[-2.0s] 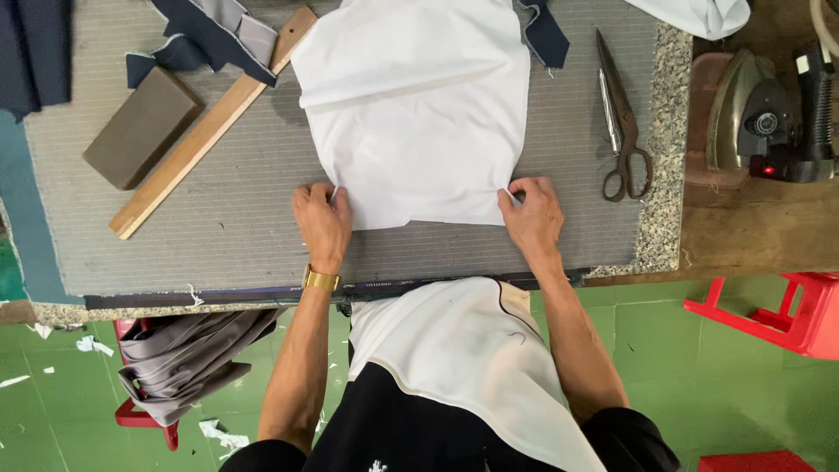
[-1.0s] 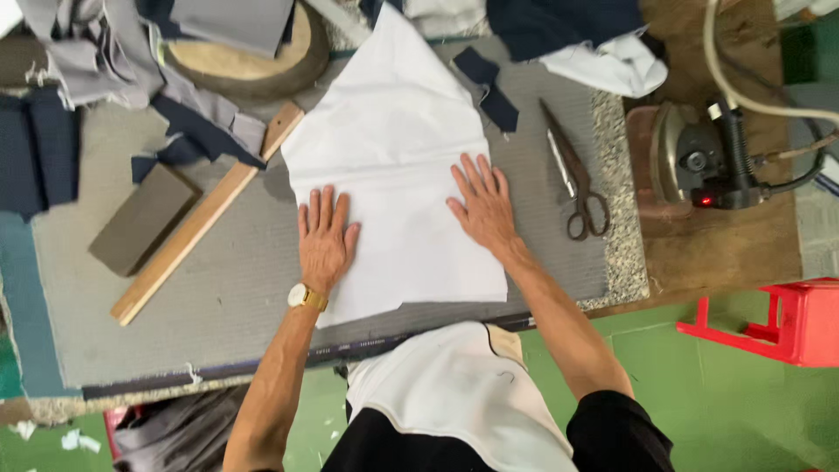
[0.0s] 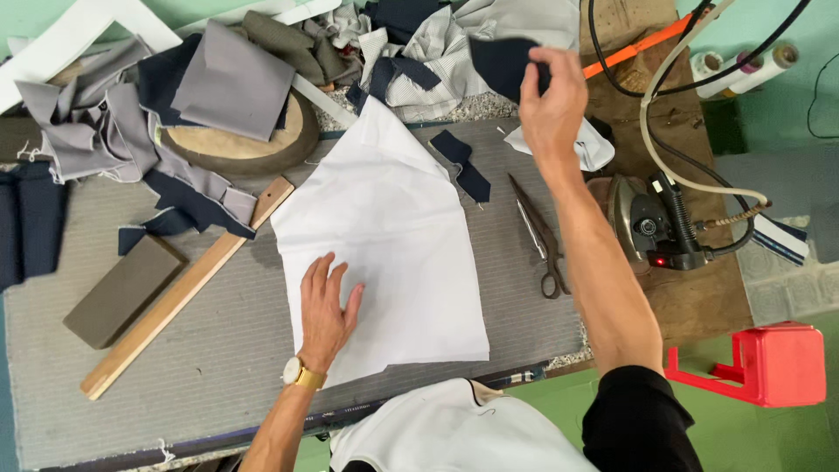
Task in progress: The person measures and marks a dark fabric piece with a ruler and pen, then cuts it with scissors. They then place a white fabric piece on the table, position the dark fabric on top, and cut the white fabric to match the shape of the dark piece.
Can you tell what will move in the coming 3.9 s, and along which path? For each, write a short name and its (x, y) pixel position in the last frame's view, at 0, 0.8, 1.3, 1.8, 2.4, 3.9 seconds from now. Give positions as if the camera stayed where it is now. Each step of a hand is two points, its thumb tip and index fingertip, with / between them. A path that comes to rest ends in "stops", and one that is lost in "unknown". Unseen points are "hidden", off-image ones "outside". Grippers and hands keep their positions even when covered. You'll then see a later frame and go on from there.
navy fabric panel with stitched edges: (505, 66) (391, 309) (393, 308) (398, 312) (376, 262) (392, 316)
left hand: (360, 287)/(347, 266) (333, 344)/(343, 315) (348, 327)/(333, 297) (336, 292)/(328, 282) (277, 291)/(287, 292) (353, 344)/(341, 323)
right hand: (530, 70)/(530, 60) (470, 314)/(475, 300) (444, 279)/(437, 261) (454, 281)/(451, 276) (476, 267)/(469, 264) (453, 316)/(452, 295)

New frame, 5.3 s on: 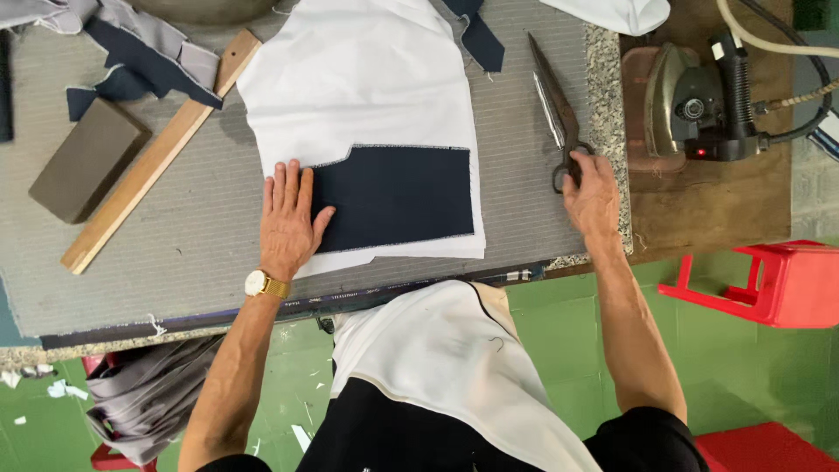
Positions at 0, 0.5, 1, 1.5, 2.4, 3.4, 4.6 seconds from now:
large dark tailor's scissors: (564, 125) (579, 143) (514, 321) (481, 312) (477, 287) (467, 251) (496, 230)
thin white fabric strip: hidden hidden hidden hidden hidden (478, 220) (496, 192)
left hand: (335, 208)/(308, 171) (298, 239)/(267, 211) (337, 220)/(322, 185) (341, 246)/(335, 224) (341, 244)/(337, 227) (341, 243)/(336, 227) (352, 246)/(345, 229)
right hand: (569, 177)/(572, 155) (583, 195)/(594, 158) (532, 355)/(514, 345) (481, 353)/(482, 333) (470, 321)/(479, 308) (455, 278)/(456, 277) (479, 252)/(468, 272)

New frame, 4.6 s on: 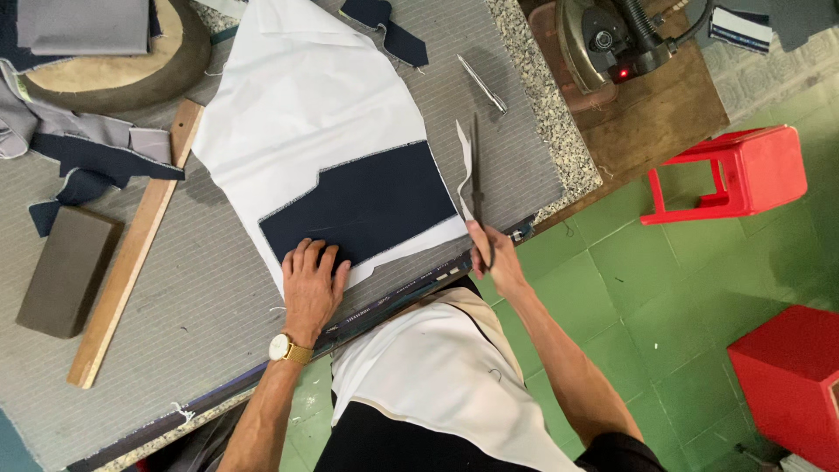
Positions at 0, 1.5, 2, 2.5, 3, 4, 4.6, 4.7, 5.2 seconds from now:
large dark tailor's scissors: (477, 197) (486, 127) (479, 125) (462, 123) (449, 126) (403, 137) (391, 140) (391, 139) (382, 107)
left hand: (351, 263)/(339, 249) (460, 217)/(445, 207) stops
right hand: (469, 224)/(466, 249) (524, 126)/(512, 128) (517, 125)/(505, 122) (498, 128)/(492, 124) (484, 128)/(485, 129) (433, 145)/(445, 141) (423, 147)/(434, 144) (419, 142)/(433, 142) (411, 105)/(423, 96)

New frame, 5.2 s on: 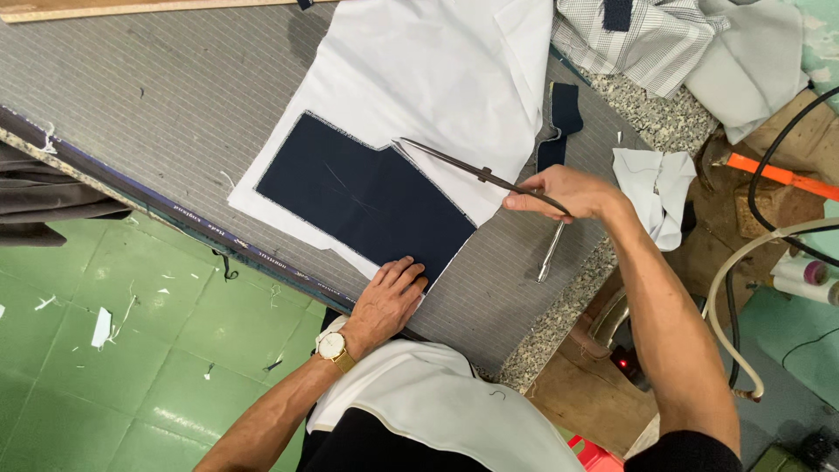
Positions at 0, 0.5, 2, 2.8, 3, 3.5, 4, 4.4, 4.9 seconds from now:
large white fabric piece: (426, 94) (426, 94) (426, 94) (426, 94) (426, 94) (426, 94) (426, 94) (426, 94) (455, 95)
large dark tailor's scissors: (486, 176) (497, 199) (474, 125) (441, 179) (437, 177) (414, 163) (389, 150) (415, 144) (559, 305)
left hand: (422, 295)/(426, 281) (422, 295)/(427, 280) (421, 290)/(424, 281) (422, 291)/(425, 282) (423, 292)/(425, 282) (423, 291)/(428, 280) (423, 292)/(426, 282) (414, 255)/(413, 239) (364, 62)/(369, 63)
right hand: (504, 206)/(517, 206) (515, 227)/(522, 231) (513, 152)/(510, 121) (454, 212)/(463, 203) (449, 211)/(457, 206) (427, 200)/(441, 194) (397, 186)/(416, 187) (426, 188)/(431, 174) (548, 345)/(539, 325)

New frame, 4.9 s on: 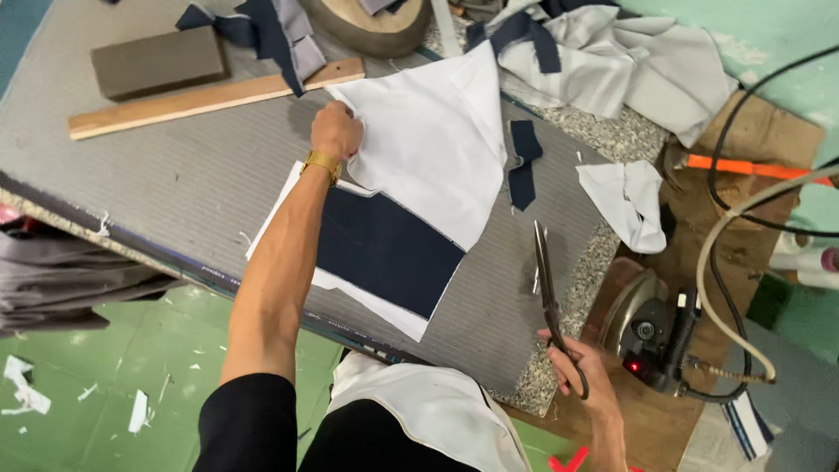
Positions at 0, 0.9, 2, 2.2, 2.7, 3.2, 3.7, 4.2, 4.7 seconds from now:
large white fabric piece: (426, 142) hidden hidden hidden hidden hidden (494, 29) stops
large dark tailor's scissors: (552, 311) (497, 349) (473, 345) (469, 343) (466, 339) (440, 328) (413, 318) (388, 307) (381, 303)
tapered white fabric strip: hidden hidden hidden hidden hidden (396, 315) (388, 311) (383, 310) (368, 319)
left hand: (348, 127)/(353, 129) (357, 264)/(362, 266) (418, 327)/(422, 336) (417, 326)/(421, 334) (416, 328)/(420, 334) (417, 331)/(421, 335) (414, 334)/(416, 343) (412, 335)/(415, 343) (318, 287)/(333, 291)
right hand: (548, 350)/(538, 334) (521, 393)/(506, 370) (500, 376)/(493, 360) (497, 375)/(491, 359) (490, 364)/(483, 358) (461, 351)/(460, 350) (432, 335)/(437, 343) (404, 318)/(418, 334) (400, 319)/(412, 330)

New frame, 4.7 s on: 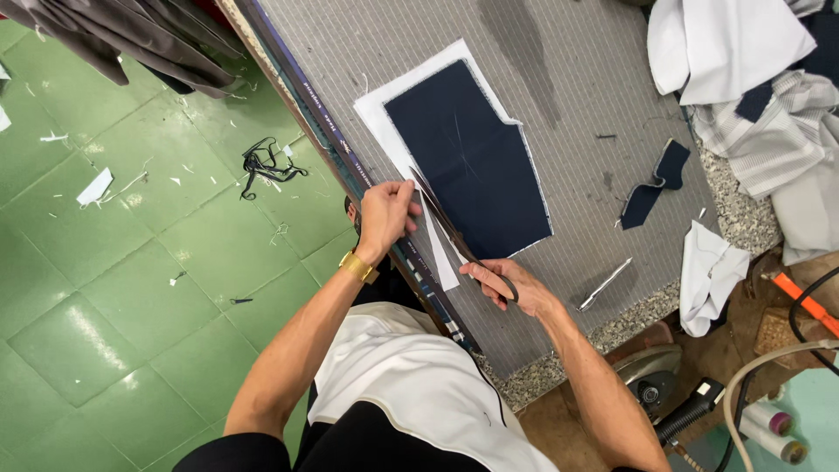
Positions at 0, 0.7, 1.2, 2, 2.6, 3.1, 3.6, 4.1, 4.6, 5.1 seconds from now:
large dark tailor's scissors: (456, 237) (443, 214) (424, 182) (447, 201) (329, 204) (299, 180) (312, 146) (317, 142) (333, 128) (359, 110)
tapered white fabric strip: (437, 245) (432, 235) (429, 227) (226, 185) hidden hidden hidden hidden hidden hidden
left hand: (411, 185)/(417, 198) (410, 178)/(415, 189) (411, 179)/(415, 191) (182, 166)/(171, 161) (369, 68)/(372, 73) (357, 77)/(357, 81) (364, 103)/(358, 110) stops
right hand: (468, 263)/(468, 280) (453, 244)/(451, 255) (436, 209)/(434, 228) (449, 246)/(448, 221) (311, 229)/(308, 222) (270, 200)/(268, 195) (273, 159)/(272, 156) (280, 148)/(282, 149) (301, 133)/(293, 137) (333, 116)/(321, 121)

